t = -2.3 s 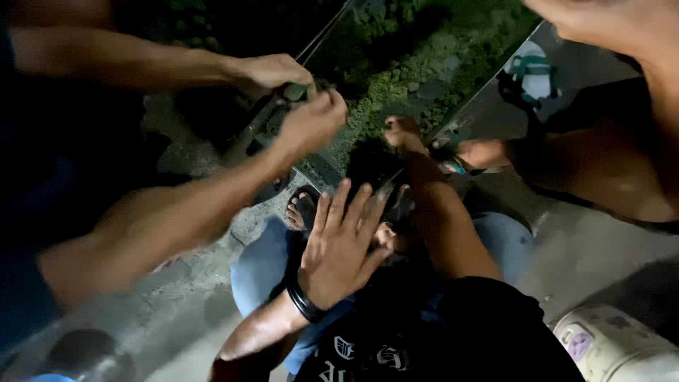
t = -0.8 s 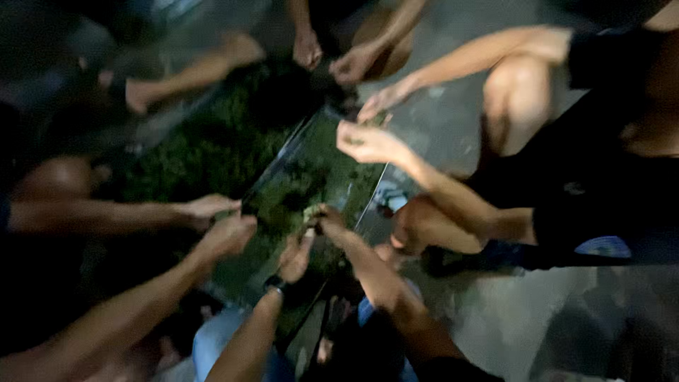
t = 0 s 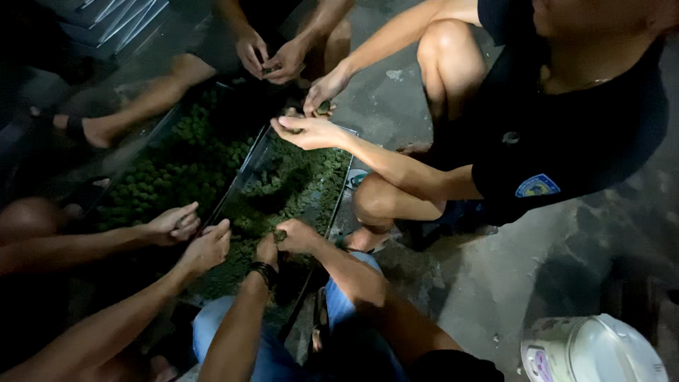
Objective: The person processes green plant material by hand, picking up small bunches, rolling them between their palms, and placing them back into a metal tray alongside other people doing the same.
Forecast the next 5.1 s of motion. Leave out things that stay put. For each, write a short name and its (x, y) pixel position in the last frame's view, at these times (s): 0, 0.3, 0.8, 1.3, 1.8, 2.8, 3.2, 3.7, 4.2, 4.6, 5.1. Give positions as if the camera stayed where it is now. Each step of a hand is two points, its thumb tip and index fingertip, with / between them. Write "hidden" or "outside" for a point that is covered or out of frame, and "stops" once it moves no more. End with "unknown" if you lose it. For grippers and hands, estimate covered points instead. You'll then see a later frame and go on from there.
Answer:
small green plant clump: (280, 236) (292, 218) (294, 211) (295, 205) (288, 206) (298, 208) hidden hidden hidden (286, 226) hidden
small green plant clump: hidden (281, 242) hidden hidden hidden (271, 236) (269, 237) (267, 238) (265, 239) (264, 235) hidden
left hand: (271, 229)/(278, 239) (271, 227)/(278, 234) (262, 221)/(270, 240) (258, 214)/(265, 224) (250, 214)/(266, 232) (266, 220)/(266, 217) (255, 215)/(267, 236) (259, 219)/(266, 231) (247, 218)/(260, 230) (248, 218)/(263, 230) (251, 215)/(253, 228)
right hand: (278, 245)/(280, 238) (284, 223)/(285, 215) (277, 218)/(298, 228) (289, 208)/(293, 212) (271, 198)/(288, 213) (284, 204)/(291, 211) (288, 200)/(290, 216) (282, 206)/(295, 226) (288, 205)/(292, 217) (286, 209)/(284, 224) (282, 206)/(296, 225)

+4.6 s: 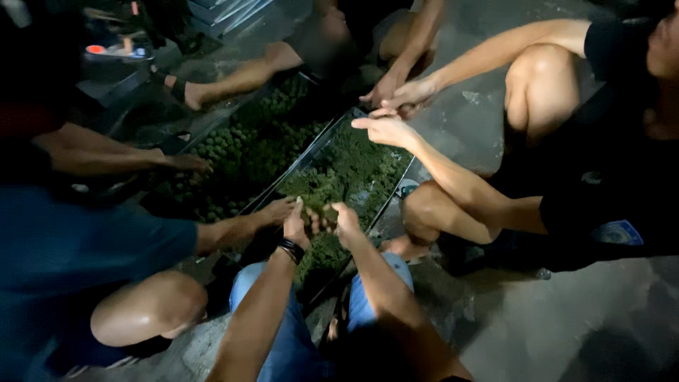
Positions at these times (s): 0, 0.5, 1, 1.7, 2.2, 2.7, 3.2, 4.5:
left hand: (299, 198)/(309, 212) (301, 198)/(300, 209) (300, 198)/(307, 217) (306, 199)/(308, 222) (315, 199)/(317, 211) (305, 200)/(313, 210) (296, 190)/(307, 203) (260, 202)/(270, 228)
right hand: (334, 199)/(329, 212) (331, 195)/(339, 216) (333, 195)/(334, 211) (335, 196)/(338, 218) (337, 193)/(338, 204) (335, 198)/(330, 203) (336, 189)/(328, 195) (323, 189)/(318, 195)

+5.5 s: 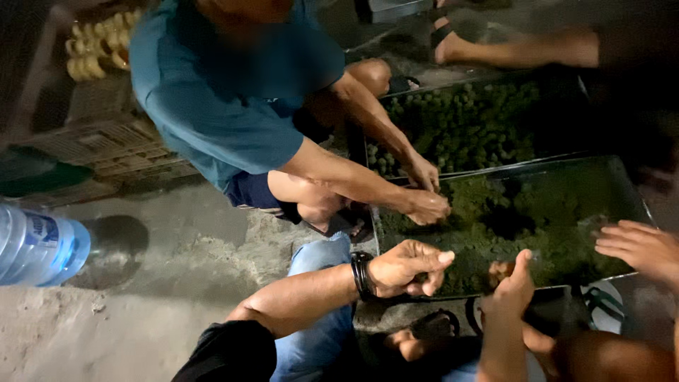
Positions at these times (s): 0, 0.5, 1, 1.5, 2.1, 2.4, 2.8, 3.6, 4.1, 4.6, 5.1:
small green plant clump: (503, 272) (499, 278) (497, 283) (489, 272) (490, 270) (489, 274) (478, 267) hidden hidden hidden hidden
small green plant clump: (420, 277) (434, 269) (434, 273) (434, 278) (439, 296) (439, 279) (439, 259) hidden hidden hidden hidden
left hand: (447, 257)/(431, 283) (446, 234)/(446, 267) (454, 252)/(435, 284) (453, 257)/(449, 275) (457, 279)/(459, 294) (456, 259)/(435, 287) (442, 234)/(453, 257) (460, 306)/(465, 301) (450, 307)/(457, 305) (422, 325)/(445, 285) (414, 329)/(427, 291)
right hand: (532, 253)/(507, 269) (520, 255)/(507, 272) (515, 257)/(497, 256) (506, 254)/(496, 266) (499, 258)/(490, 255) (505, 256)/(490, 261) (488, 254)/(478, 255) (474, 257)/(469, 253) (504, 231)/(498, 227) (458, 251)/(457, 254) (462, 234)/(474, 220)

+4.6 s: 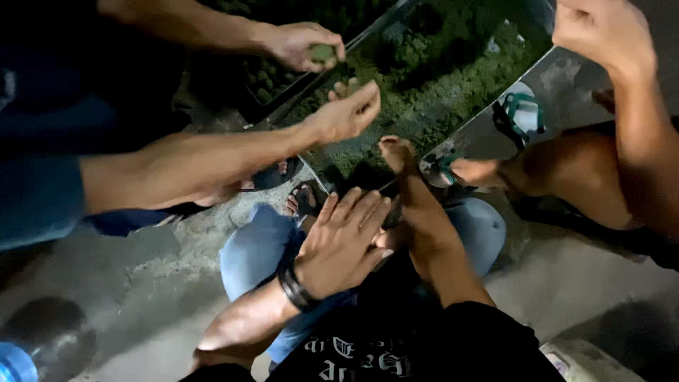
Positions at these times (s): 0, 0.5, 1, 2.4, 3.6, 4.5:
small green plant clump: hidden hidden (370, 121) (401, 157) (411, 158) (416, 145)
left hand: (384, 255)/(383, 204) (380, 259)/(371, 214) (375, 261)/(364, 233) (384, 143)/(390, 151) (381, 137)/(392, 149) (386, 143)/(384, 151)
right hand: (377, 141)/(378, 143) (371, 119)/(374, 98) (367, 126)/(371, 125) (396, 162)/(412, 138) (415, 145)/(404, 146) (410, 144)/(421, 131)

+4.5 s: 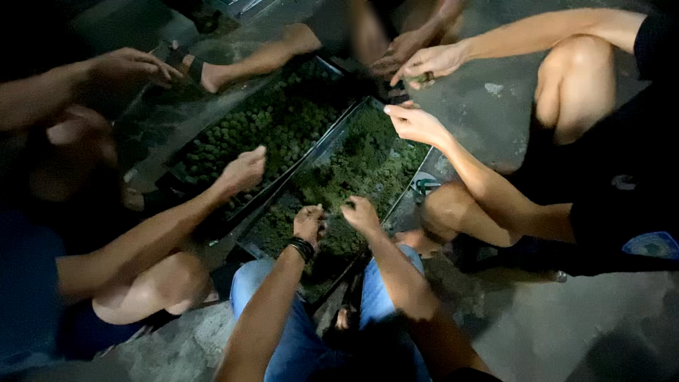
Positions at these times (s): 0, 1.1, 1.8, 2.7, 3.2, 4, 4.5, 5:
left hand: (319, 204)/(320, 211) (322, 198)/(327, 206) (318, 198)/(321, 220) (321, 196)/(329, 205) (318, 194)/(323, 214) stops
right hand: (342, 205)/(349, 195) (345, 185)/(350, 205) (339, 189)/(347, 211) (352, 186)/(345, 186) (349, 182)/(348, 198) (351, 177)/(346, 189) (348, 182)/(342, 185) (350, 181)/(349, 194)

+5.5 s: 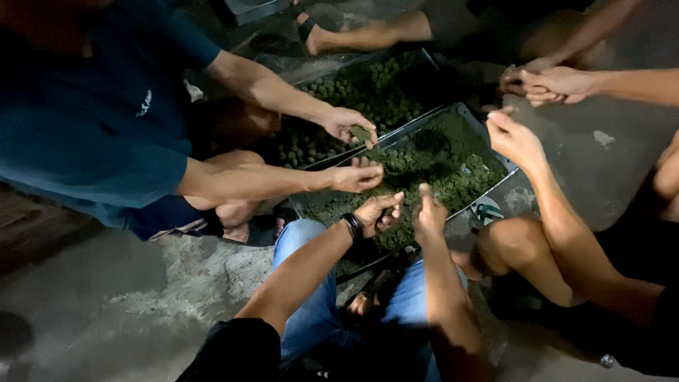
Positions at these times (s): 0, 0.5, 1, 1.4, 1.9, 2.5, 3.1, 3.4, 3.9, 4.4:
left hand: (399, 195)/(395, 208) (389, 184)/(380, 209) (395, 188)/(396, 199) (395, 184)/(396, 200) (399, 195)/(395, 202) (393, 184)/(387, 205) stops

